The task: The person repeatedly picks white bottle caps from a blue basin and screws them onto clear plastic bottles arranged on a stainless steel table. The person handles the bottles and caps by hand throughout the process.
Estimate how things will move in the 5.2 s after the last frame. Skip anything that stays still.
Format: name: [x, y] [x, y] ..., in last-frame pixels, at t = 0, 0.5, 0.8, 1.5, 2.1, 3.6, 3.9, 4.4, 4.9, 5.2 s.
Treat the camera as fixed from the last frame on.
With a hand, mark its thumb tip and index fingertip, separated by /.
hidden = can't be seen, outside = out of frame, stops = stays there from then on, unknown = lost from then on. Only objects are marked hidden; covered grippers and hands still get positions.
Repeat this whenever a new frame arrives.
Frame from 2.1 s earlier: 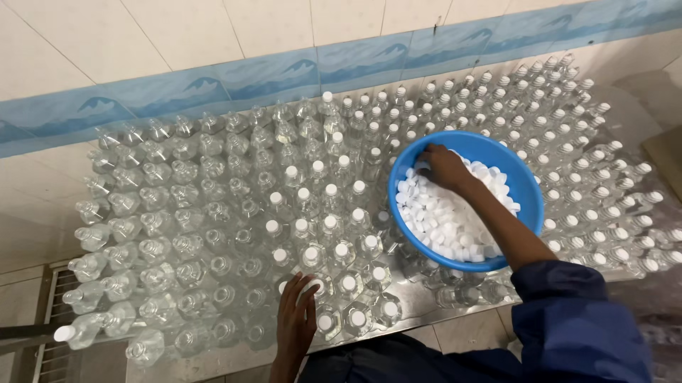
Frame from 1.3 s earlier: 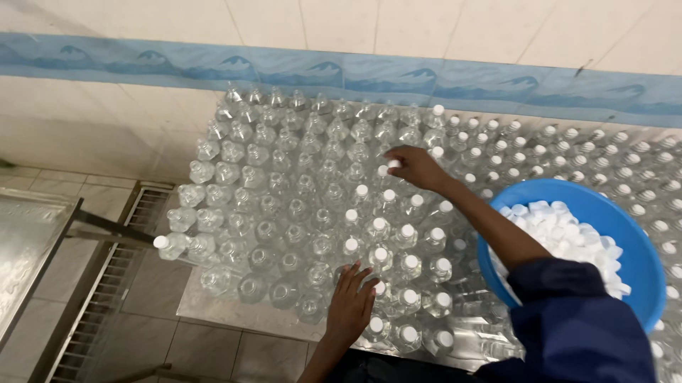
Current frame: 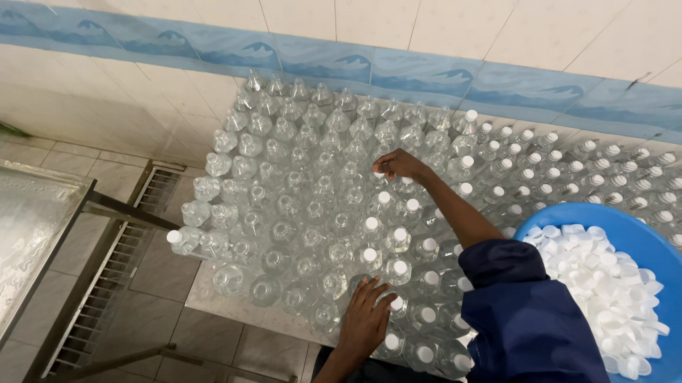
right hand: [375, 168]/[373, 167] [379, 168]/[381, 159] [539, 220]/[529, 219] [580, 240]/[569, 221] [437, 157]/[438, 148] [471, 153]/[472, 142] [559, 231]/[553, 227] [540, 231]/[545, 228] [419, 156]/[422, 147] [405, 154]/[409, 146]

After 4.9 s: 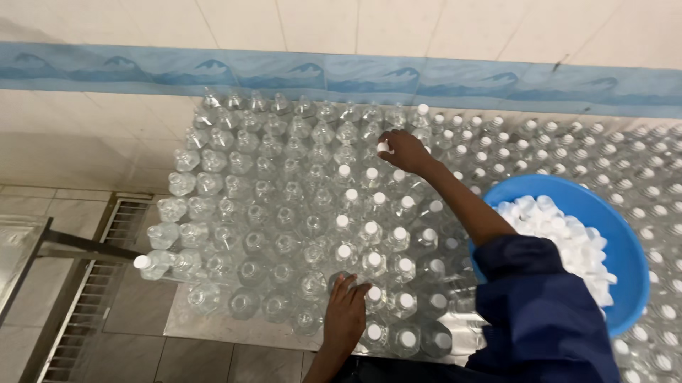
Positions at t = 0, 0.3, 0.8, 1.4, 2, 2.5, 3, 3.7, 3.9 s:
white bottle cap: [383, 147] [372, 147] stops
white bottle cap: hidden hidden hidden hidden hidden hidden [435, 163] [344, 145] [345, 149]
right hand: [378, 153]/[380, 144] [365, 153]/[369, 146] [365, 146]/[366, 150] [369, 147]/[365, 148] [512, 201]/[501, 206] [477, 222]/[483, 214] [430, 174]/[424, 160] [340, 144]/[343, 145] [339, 145]/[341, 147]

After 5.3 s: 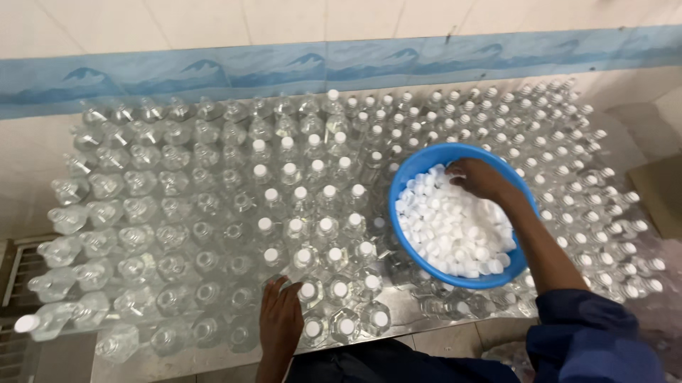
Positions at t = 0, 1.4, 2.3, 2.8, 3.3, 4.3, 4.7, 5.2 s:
white bottle cap: hidden hidden hidden hidden [428, 148] [309, 118] stops
right hand: [450, 181]/[444, 172] [331, 110]/[341, 111] [332, 113]/[341, 103] [419, 184]/[418, 177] [427, 151]/[424, 146] [306, 118]/[305, 116] [312, 118]/[304, 119] [312, 117]/[307, 116]

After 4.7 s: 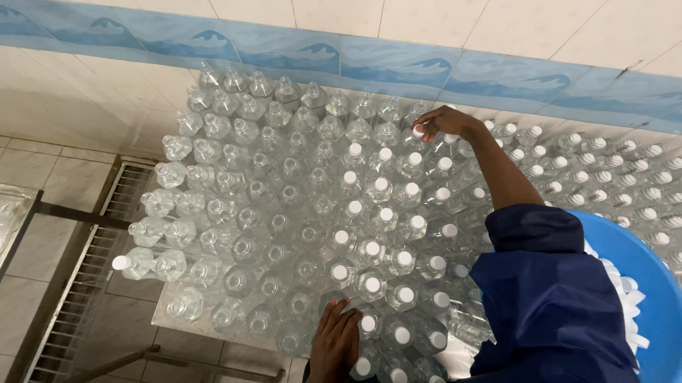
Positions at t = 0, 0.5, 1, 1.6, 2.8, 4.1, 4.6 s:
right hand: [422, 130]/[412, 129] [421, 128]/[416, 125] [557, 232]/[546, 225] [545, 237]/[542, 231] [559, 246]/[564, 234] [381, 118]/[382, 105] [386, 122]/[383, 118]

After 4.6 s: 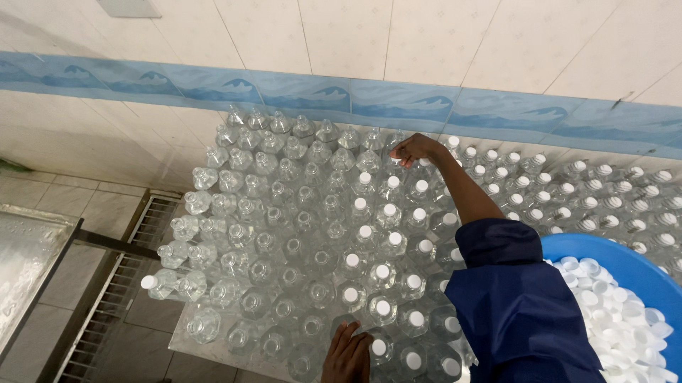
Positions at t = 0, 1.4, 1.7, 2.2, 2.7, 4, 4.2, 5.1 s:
white bottle cap: hidden hidden [562, 271] [469, 156] [427, 135] stops
right hand: [395, 155]/[391, 152] [523, 272]/[526, 262] [551, 278]/[549, 269] [459, 165]/[462, 155] [415, 142]/[423, 132] [468, 173]/[459, 174] [545, 265]/[529, 264] [514, 239]/[500, 219]

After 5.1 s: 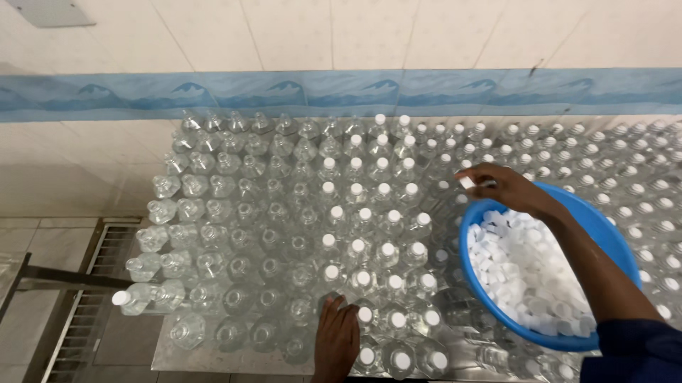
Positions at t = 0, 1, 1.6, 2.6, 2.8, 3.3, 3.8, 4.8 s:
white bottle cap: [467, 182] [358, 114] [355, 121] [358, 119] [358, 119] [358, 119] [358, 119] hidden
white bottle cap: hidden hidden hidden hidden hidden hidden [508, 233] [331, 142]
right hand: [468, 191]/[454, 177] [350, 114]/[353, 118] [349, 120]/[350, 120] [504, 232]/[494, 229] [489, 239]/[481, 230] [485, 243]/[477, 240] [522, 237]/[496, 230] [329, 147]/[323, 139]

